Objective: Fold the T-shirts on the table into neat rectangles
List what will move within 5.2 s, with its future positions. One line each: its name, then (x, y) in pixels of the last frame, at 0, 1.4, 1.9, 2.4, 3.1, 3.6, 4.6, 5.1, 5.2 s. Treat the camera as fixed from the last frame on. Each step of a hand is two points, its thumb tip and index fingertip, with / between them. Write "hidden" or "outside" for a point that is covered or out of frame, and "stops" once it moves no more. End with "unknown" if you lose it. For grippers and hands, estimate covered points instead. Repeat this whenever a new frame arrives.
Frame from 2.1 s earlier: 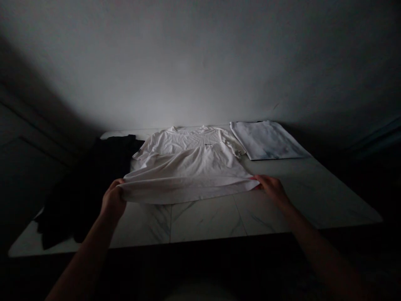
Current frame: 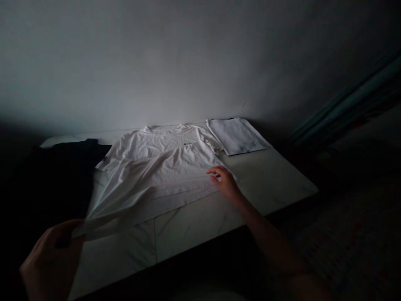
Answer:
white T-shirt with small chest logo: hidden (171, 193) (180, 202) (176, 186) (175, 188) (172, 181) stops
right hand: (212, 178)/(206, 176) (273, 199)/(273, 206) (295, 249)/(298, 258) (234, 169)/(233, 173) (193, 130)/(194, 130) unknown

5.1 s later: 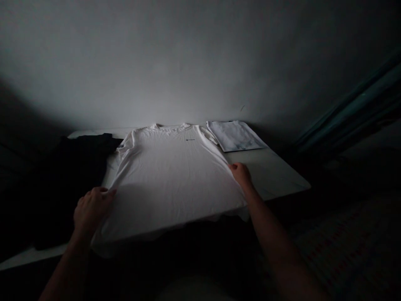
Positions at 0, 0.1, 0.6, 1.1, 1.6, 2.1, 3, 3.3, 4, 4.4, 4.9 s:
white T-shirt with small chest logo: (170, 170) (171, 170) (171, 174) (173, 182) (174, 175) (174, 175) (174, 175) (174, 175) (168, 173) stops
left hand: (113, 191)/(107, 192) (118, 183)/(113, 188) (130, 174)/(126, 171) (130, 190)/(122, 179) (140, 185)/(137, 175) (157, 138)/(158, 133) (156, 133)/(153, 129) (166, 131)/(166, 128) (201, 133)/(199, 129) stops

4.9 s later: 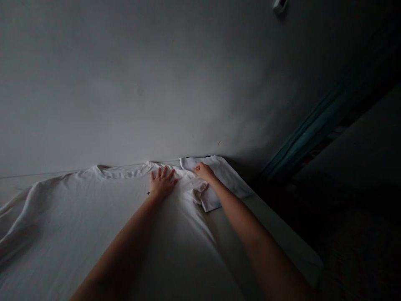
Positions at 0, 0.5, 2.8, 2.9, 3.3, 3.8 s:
left hand: (177, 179)/(173, 170) (178, 180)/(170, 169) (191, 188)/(192, 177) stops
right hand: (195, 170)/(196, 170) (189, 173)/(190, 170) (197, 181)/(198, 187) (194, 186)/(197, 190) (194, 192)/(198, 196) (198, 197)/(202, 198)

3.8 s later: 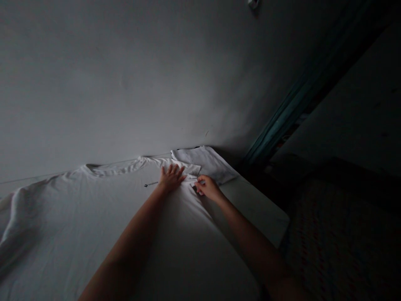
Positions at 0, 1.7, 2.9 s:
white T-shirt with small chest logo: (115, 249) (115, 258) (117, 255)
left hand: (185, 177)/(184, 167) (174, 173)/(176, 163) (184, 172)/(184, 164)
right hand: (192, 184)/(196, 184) (172, 173)/(173, 166) (193, 185)/(198, 185)

